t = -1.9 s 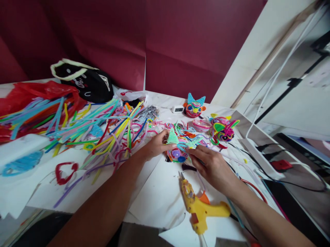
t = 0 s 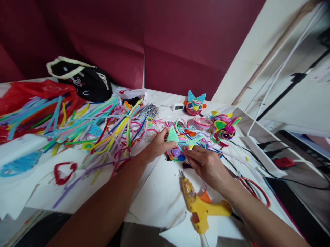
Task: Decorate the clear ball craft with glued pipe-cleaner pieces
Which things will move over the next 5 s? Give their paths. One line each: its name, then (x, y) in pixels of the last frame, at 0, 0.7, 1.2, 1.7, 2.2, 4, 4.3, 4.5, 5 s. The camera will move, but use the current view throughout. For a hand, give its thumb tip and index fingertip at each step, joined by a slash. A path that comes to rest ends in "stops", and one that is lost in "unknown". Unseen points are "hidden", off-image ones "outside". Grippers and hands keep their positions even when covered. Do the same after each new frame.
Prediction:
left hand: (177, 144)/(176, 134) (177, 144)/(175, 136) (177, 144)/(176, 135) (177, 144)/(175, 136) (176, 144)/(174, 137) (181, 150)/(175, 134) unknown

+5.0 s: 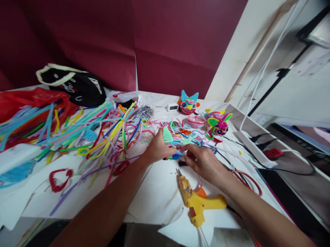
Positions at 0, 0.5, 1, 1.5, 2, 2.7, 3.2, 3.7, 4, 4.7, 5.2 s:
light blue pipe cleaner: hidden (225, 159) (227, 157) (220, 143) (218, 139) (216, 137) (216, 138) (218, 139) (218, 139) (218, 137) (217, 136)
right hand: (185, 156)/(180, 151) (187, 153)/(186, 154) (184, 149)/(185, 151) (179, 146)/(183, 145) (178, 144)/(182, 144) (179, 144)/(182, 144) (178, 145)/(181, 144) (178, 144)/(182, 144) (179, 144)/(182, 143) stops

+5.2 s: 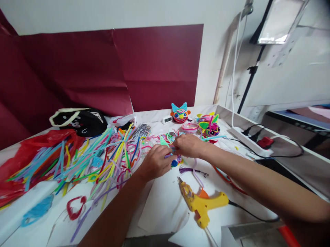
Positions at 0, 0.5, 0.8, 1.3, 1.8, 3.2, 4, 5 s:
red-handled scissors: (229, 180) (229, 180) (229, 180) (229, 180) (229, 180) (233, 181) (195, 167) (192, 165)
light blue pipe cleaner: (206, 139) (205, 135) (203, 130) (195, 134) (194, 134) (190, 133) stops
right hand: (176, 152)/(177, 149) (179, 149)/(179, 150) (182, 144)/(181, 146) (197, 152)/(194, 153) (223, 213)/(199, 196) (232, 182)/(225, 168) (191, 170)/(191, 168) (187, 167)/(189, 165)

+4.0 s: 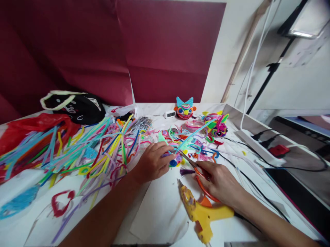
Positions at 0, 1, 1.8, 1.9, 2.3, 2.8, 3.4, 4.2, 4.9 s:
yellow hot glue gun: (201, 213) (201, 213) (201, 213) (201, 213) (201, 213) (201, 213) (200, 211) (218, 180) (206, 159)
red-handled scissors: (199, 171) (196, 168) (196, 165) (202, 168) (240, 171) (244, 166) (246, 172) stops
right hand: (194, 174)/(193, 171) (190, 170)/(191, 166) (192, 167)/(193, 164) (197, 166)/(197, 162) (235, 170)/(230, 165) (247, 170)/(241, 165) (222, 219)/(199, 200) (222, 193)/(210, 178) (210, 170)/(210, 179)

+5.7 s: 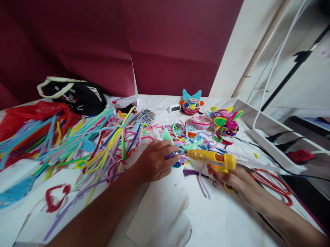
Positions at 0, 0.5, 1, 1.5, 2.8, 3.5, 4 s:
yellow hot glue gun: (215, 161) (215, 162) (215, 163) (215, 162) hidden (205, 220) (205, 220)
right hand: (219, 174)/(210, 175) (219, 173)/(214, 184) stops

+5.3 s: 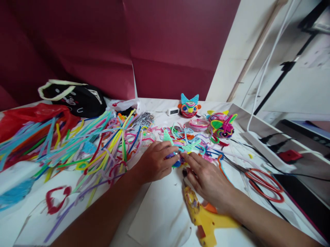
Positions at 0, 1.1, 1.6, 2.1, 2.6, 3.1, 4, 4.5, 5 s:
left hand: (171, 163)/(179, 158) (170, 162)/(180, 157) (168, 158)/(174, 147) (170, 158)/(160, 131) (173, 165)/(168, 146) (170, 167)/(170, 147) (171, 169)/(170, 149) (172, 167)/(172, 146) (171, 169)/(169, 146)

